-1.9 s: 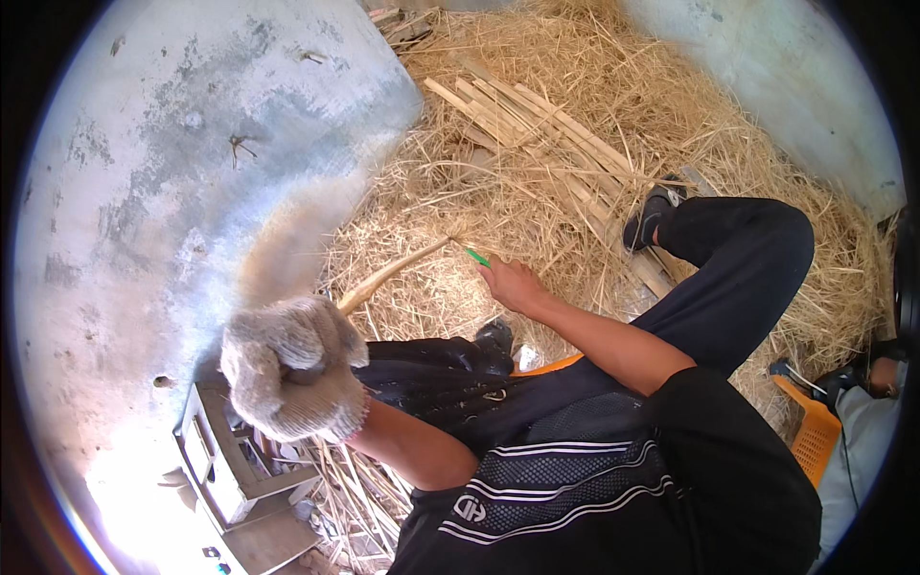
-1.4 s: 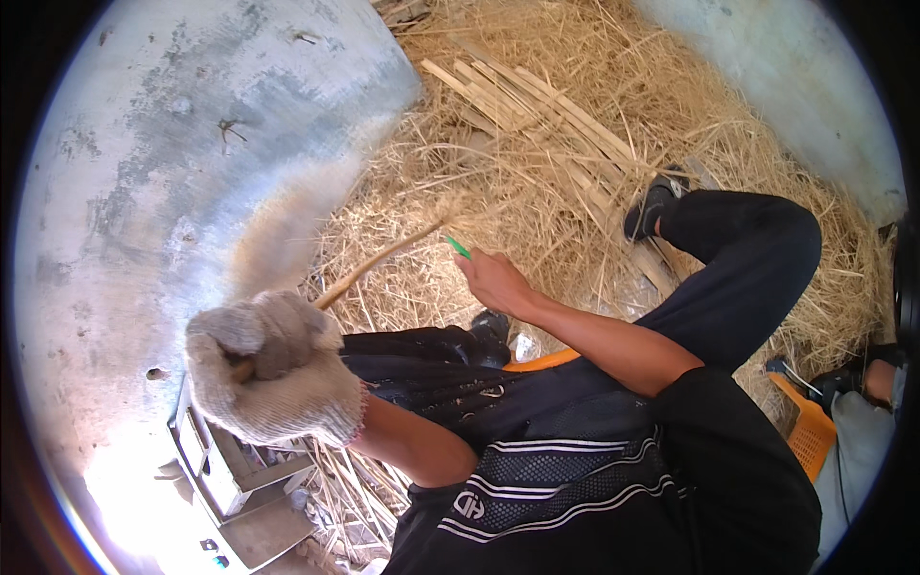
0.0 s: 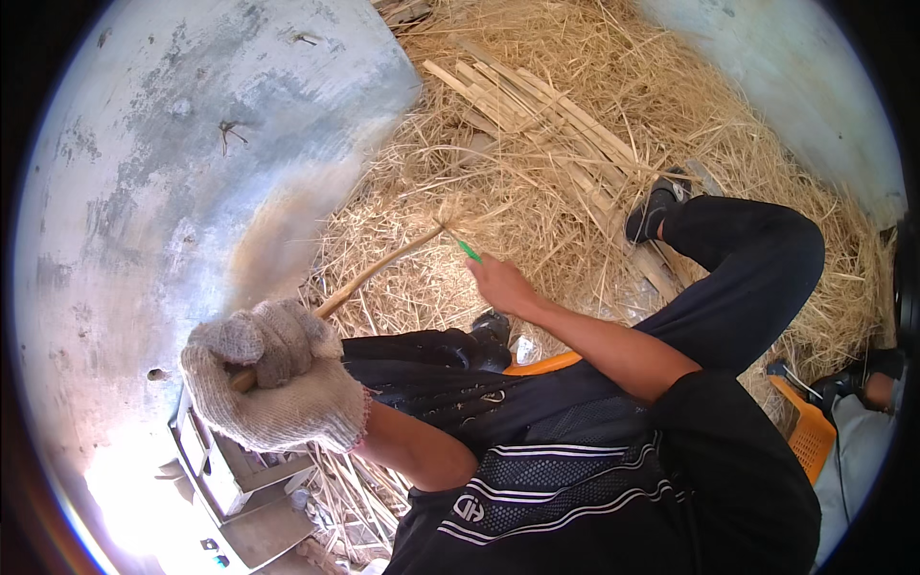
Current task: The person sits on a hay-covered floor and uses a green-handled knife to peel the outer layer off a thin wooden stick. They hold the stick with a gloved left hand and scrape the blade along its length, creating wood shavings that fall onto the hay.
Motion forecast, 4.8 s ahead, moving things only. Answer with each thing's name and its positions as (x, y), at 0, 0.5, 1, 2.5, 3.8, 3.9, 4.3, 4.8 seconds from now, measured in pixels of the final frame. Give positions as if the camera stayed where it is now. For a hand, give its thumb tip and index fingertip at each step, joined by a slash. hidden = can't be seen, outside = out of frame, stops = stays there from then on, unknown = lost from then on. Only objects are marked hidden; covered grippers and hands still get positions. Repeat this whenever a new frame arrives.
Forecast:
thin wooden stick: (345, 292) (345, 299) (352, 296) (334, 301) (335, 296) (332, 302) (332, 305) (341, 306)
green-handled knife: (466, 249) (430, 256) (470, 247) (416, 267) (423, 276) (407, 291) (385, 313) (404, 299)
left hand: (188, 356)/(246, 356) (175, 360)/(233, 354) (178, 344)/(243, 356) (185, 359)/(235, 361) (259, 415)/(283, 415) (248, 421)/(286, 427) (258, 452)/(295, 413) (273, 461)/(302, 412)
right hand: (463, 264)/(478, 272) (441, 271)/(458, 280) (463, 263)/(477, 269) (418, 294)/(434, 293) (429, 299)/(445, 299) (419, 311)/(438, 311) (401, 332)/(419, 321) (418, 316)/(435, 310)

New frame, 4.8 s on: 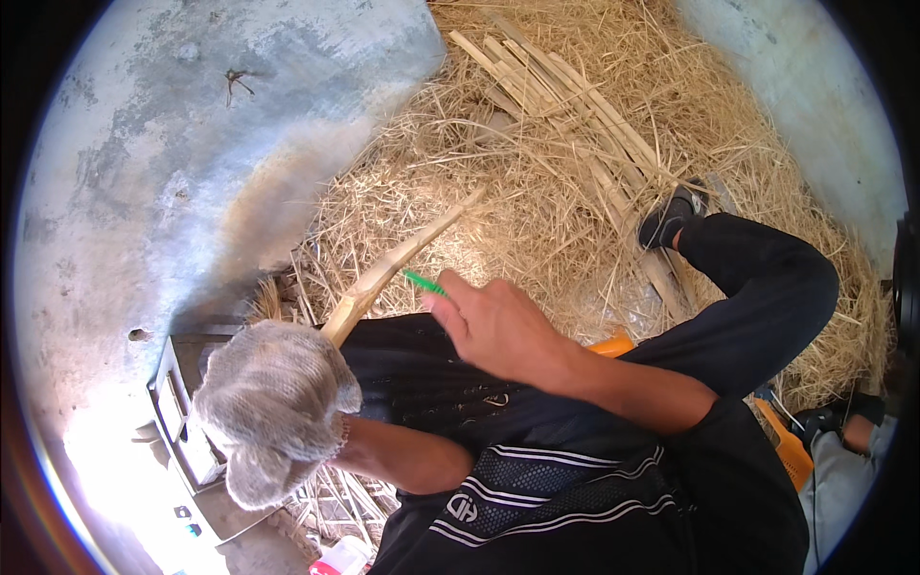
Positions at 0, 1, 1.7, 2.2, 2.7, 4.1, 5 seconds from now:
thin wooden stick: (359, 295) (437, 336) (471, 345) (460, 343) (423, 327) (418, 334) (426, 378)
green-handled knife: (417, 280) (506, 323) (514, 285) (494, 288) (514, 286) (485, 252) (475, 235)
left hand: (268, 482)/(305, 427) (441, 530)/(463, 509) (503, 516)/(503, 499) (495, 522)/(477, 496) (424, 495)/(415, 486) (396, 510)/(403, 485) (383, 495)/(408, 474)
right hand: (432, 303)/(449, 296) (506, 339)/(523, 330) (514, 299)/(526, 291) (499, 310)/(507, 297) (520, 294)/(531, 292) (484, 264)/(491, 260) (472, 243)/(478, 236)

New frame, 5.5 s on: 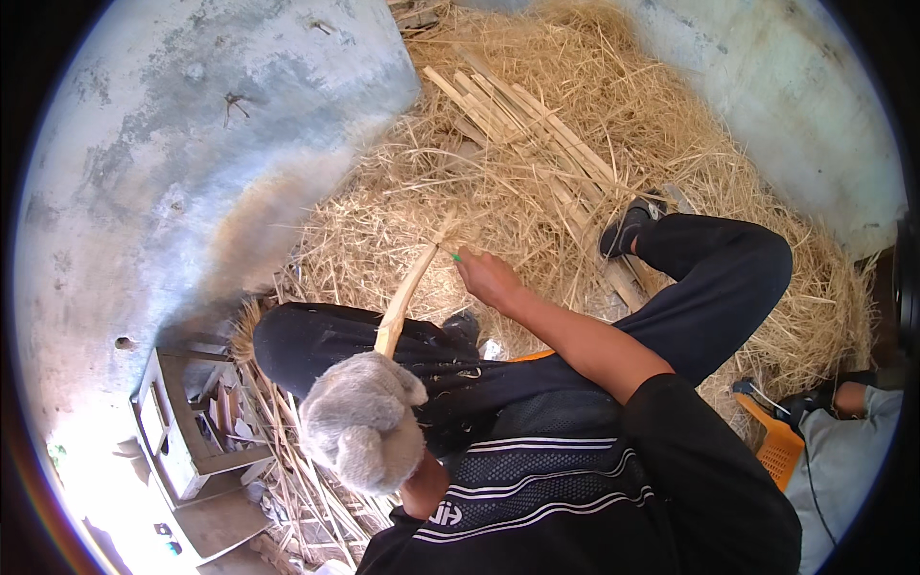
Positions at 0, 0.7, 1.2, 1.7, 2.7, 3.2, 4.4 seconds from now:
thin wooden stick: (397, 308) (369, 291) (357, 296) (362, 295) (350, 299) (360, 282) (347, 285)
green-handled knife: (456, 257) (449, 257) (433, 262) (432, 261) (419, 283) (439, 256) (440, 250)
left hand: (364, 426)/(386, 416) (285, 400)/(313, 398) (280, 403)/(310, 411) (285, 400)/(312, 411) (249, 391)/(286, 403) (245, 384)/(290, 392) (236, 392)/(284, 395)
right hand: (460, 264)/(467, 259) (444, 267)/(452, 266) (437, 274)/(445, 275) (454, 269)/(454, 262) (425, 285)/(433, 279) (435, 270)/(441, 265) (440, 255)/(450, 255)

